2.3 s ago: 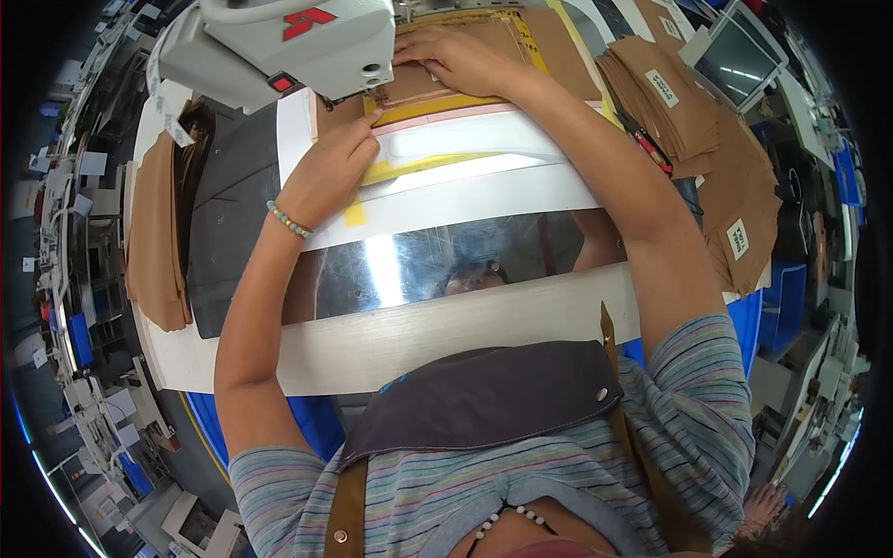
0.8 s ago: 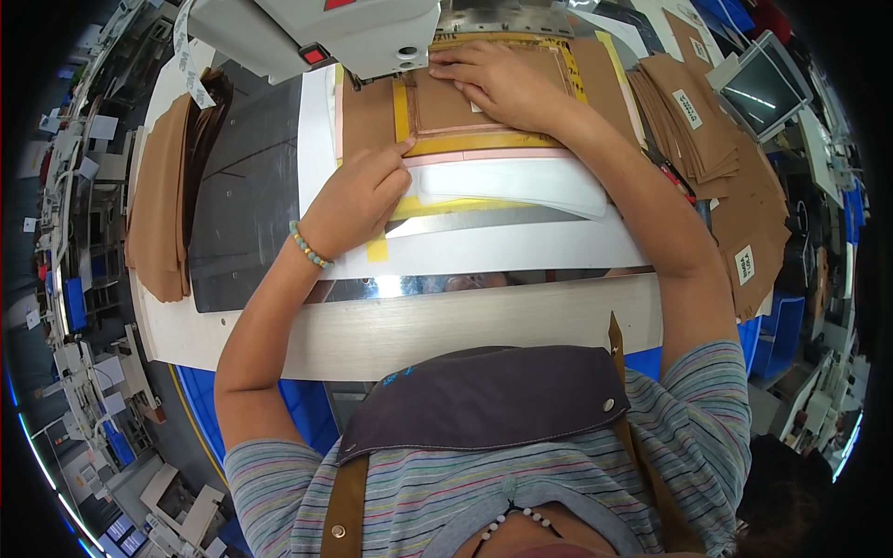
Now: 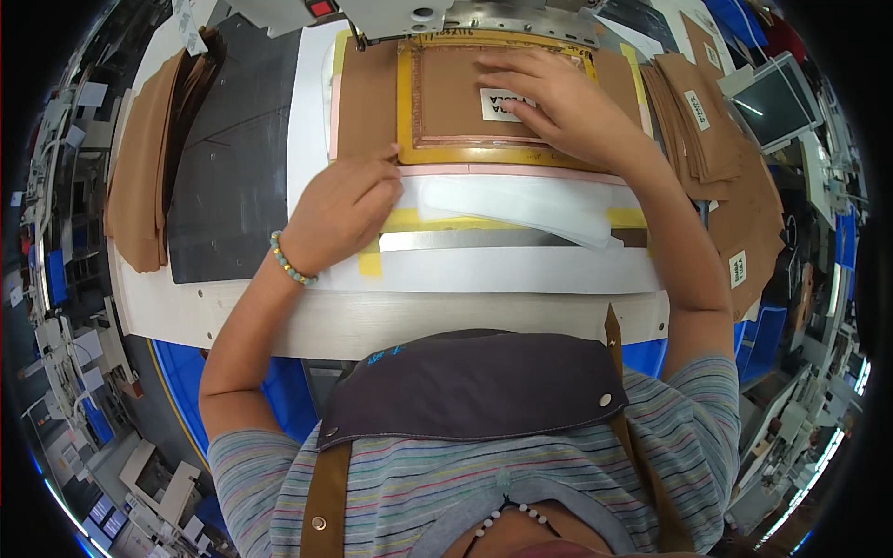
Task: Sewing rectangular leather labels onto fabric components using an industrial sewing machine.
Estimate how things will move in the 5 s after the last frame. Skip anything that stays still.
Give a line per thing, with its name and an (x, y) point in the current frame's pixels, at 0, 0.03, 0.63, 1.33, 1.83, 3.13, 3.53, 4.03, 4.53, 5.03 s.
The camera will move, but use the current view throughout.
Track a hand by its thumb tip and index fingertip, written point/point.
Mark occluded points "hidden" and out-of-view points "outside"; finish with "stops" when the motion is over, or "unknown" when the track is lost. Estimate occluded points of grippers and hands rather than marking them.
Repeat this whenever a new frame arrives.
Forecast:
brown fabric panel with labeled pocket: (491, 102) (492, 103) (489, 102) (494, 103) (488, 102) (485, 100) (484, 102) (479, 102) (461, 99) (414, 98)
left hand: (388, 196)/(389, 192) (385, 193)/(387, 189) (353, 151)/(355, 144) (356, 146)/(369, 114) (434, 135)/(447, 94) (433, 126)/(445, 87) (440, 124)/(451, 84) (444, 121)/(453, 84) (463, 120)/(474, 87) (462, 118)/(469, 84)
right hand: (505, 105)/(482, 81) (516, 109)/(494, 86) (478, 135)/(437, 127) (584, 105)/(570, 82) (560, 117)/(555, 80) (563, 107)/(552, 73) (570, 105)/(557, 79) (566, 105)/(556, 84) (548, 103)/(535, 84) (505, 101)/(489, 76)

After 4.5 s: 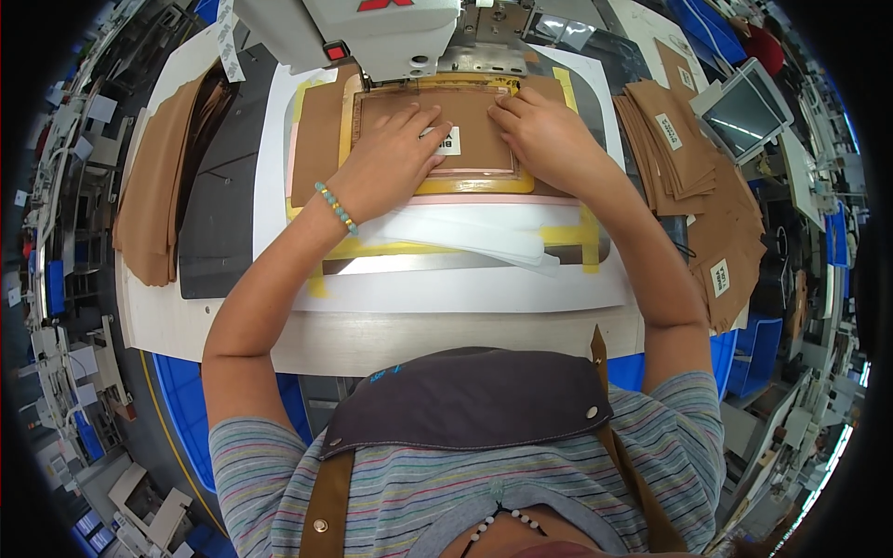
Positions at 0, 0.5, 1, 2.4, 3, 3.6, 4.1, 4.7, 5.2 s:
brown fabric panel with labeled pocket: (434, 137) (393, 138) (360, 143) (337, 135) (342, 111) (346, 84) (348, 90) (376, 85) (452, 81)
left hand: (436, 156)/(445, 126) (435, 154)/(441, 123) (409, 143)/(419, 113) (378, 185)/(399, 152) (377, 146)/(399, 122) (376, 114)/(389, 96) (247, 124)/(249, 101) (275, 138)/(263, 104) (351, 131)/(336, 86)
right hand: (513, 136)/(501, 119) (475, 137)/(461, 115) (460, 159)/(441, 124) (430, 195)/(402, 170) (417, 185)/(408, 155) (413, 190)/(403, 172) (415, 191)/(406, 176) (588, 142)/(579, 128) (580, 130)/(580, 105)

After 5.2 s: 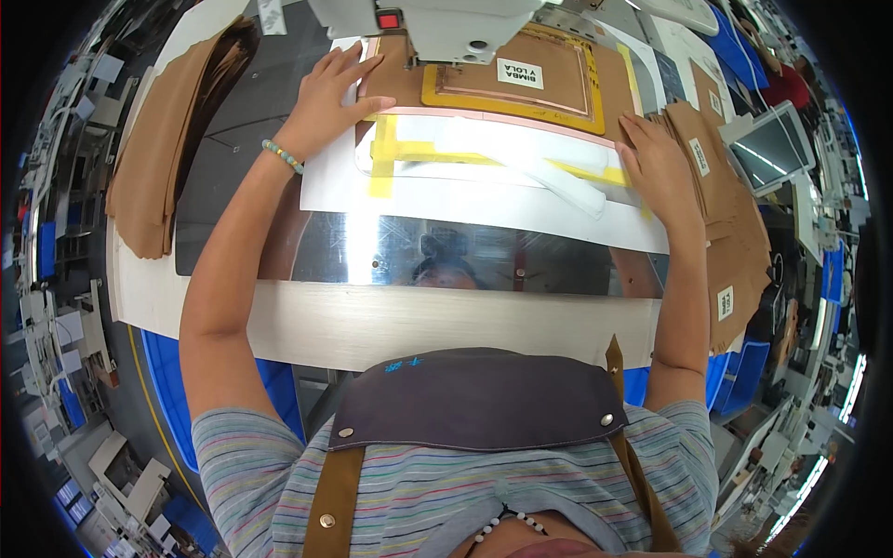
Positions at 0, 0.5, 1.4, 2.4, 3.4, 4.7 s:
brown fabric panel with labeled pocket: (508, 73) (523, 74) (364, 159) (356, 260) (356, 260) (198, 307)
left hand: (391, 108)/(379, 57) (397, 93)/(372, 87) (190, 212)/(184, 234) (266, 284)/(236, 272) (252, 281)/(256, 278) (166, 398)/(165, 392)
right hand: (626, 145)/(628, 121) (626, 138)/(624, 127) (571, 211)/(572, 202) (360, 293)/(328, 286) (359, 301)/(333, 298) (477, 269)/(442, 270)

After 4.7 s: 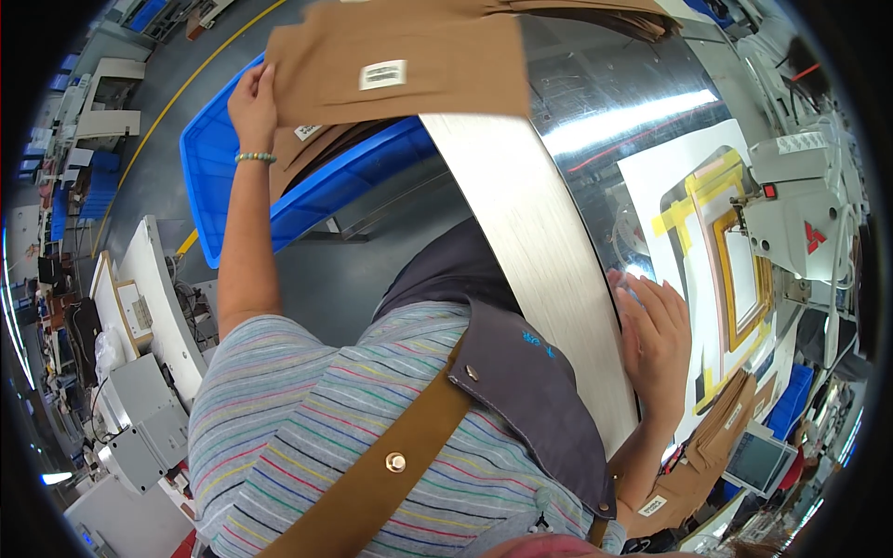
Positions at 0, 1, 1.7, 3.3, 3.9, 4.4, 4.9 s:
left hand: (269, 67)/(272, 65) (706, 521)/(690, 533) (695, 285)/(713, 282) (672, 226)/(692, 209) stops
right hand: (631, 317)/(623, 292) (651, 348)/(663, 336) (693, 347)/(711, 338) (737, 271)/(734, 271) (746, 288)/(745, 282) (733, 312)/(733, 314) (726, 325)/(724, 321)

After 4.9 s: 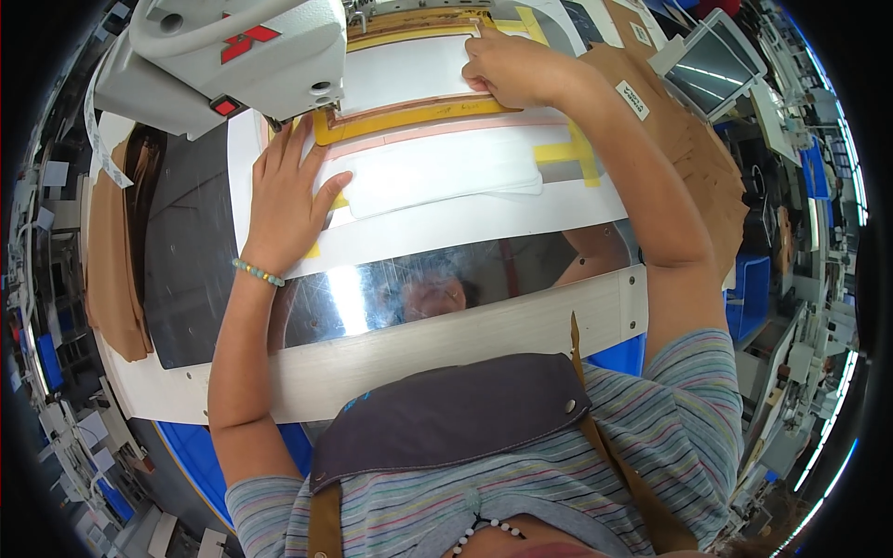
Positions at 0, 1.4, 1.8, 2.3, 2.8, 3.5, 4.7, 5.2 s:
plain brown fabric panel: hidden (119, 244) (113, 245) (95, 210) (208, 188) (208, 195) (417, 85) (418, 80)
right hand: (500, 84)/(494, 87) (448, 66)/(427, 59) (442, 71)/(423, 65) (434, 75)/(413, 68) (381, 142)/(364, 132) (308, 165)/(304, 160) (554, 136)/(553, 112) (567, 118)/(557, 102)

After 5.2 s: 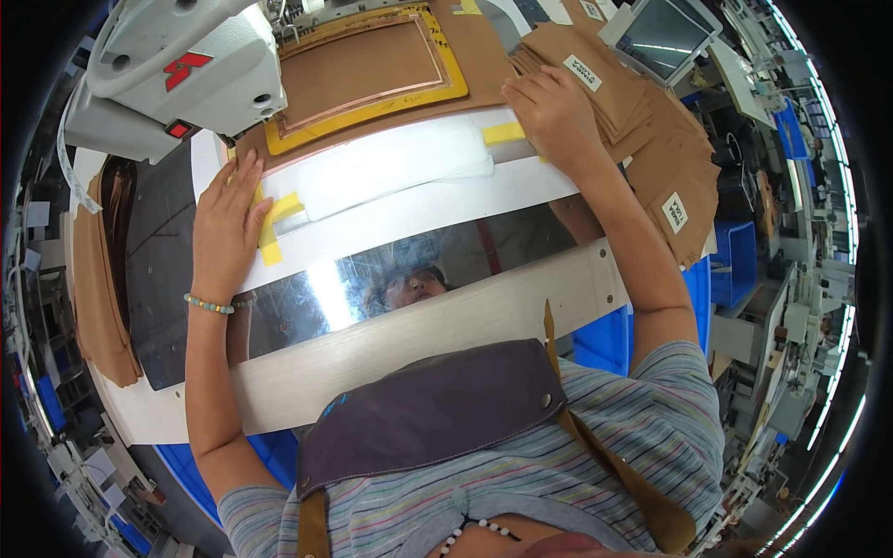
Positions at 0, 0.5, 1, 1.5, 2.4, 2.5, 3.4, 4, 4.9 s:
brown pocket piece with white label: (580, 77) (580, 77) (580, 77) (580, 77) (580, 77) (580, 77) (572, 73) (354, 73) (364, 81)
left hand: (264, 199)/(257, 160) (265, 197)/(254, 156) (262, 200)/(255, 162) (261, 199)/(242, 163) (265, 202)/(251, 164) (263, 205)/(252, 167) (259, 205)/(249, 165) (258, 137)/(261, 126) (264, 113)/(275, 94)
right hand: (517, 99)/(506, 85) (512, 120)/(497, 78) (488, 132)/(486, 88) (513, 131)/(505, 92) (508, 131)/(500, 91) (506, 131)/(499, 93) (578, 68)/(589, 69) (356, 58)/(355, 52) (325, 116)/(298, 122)

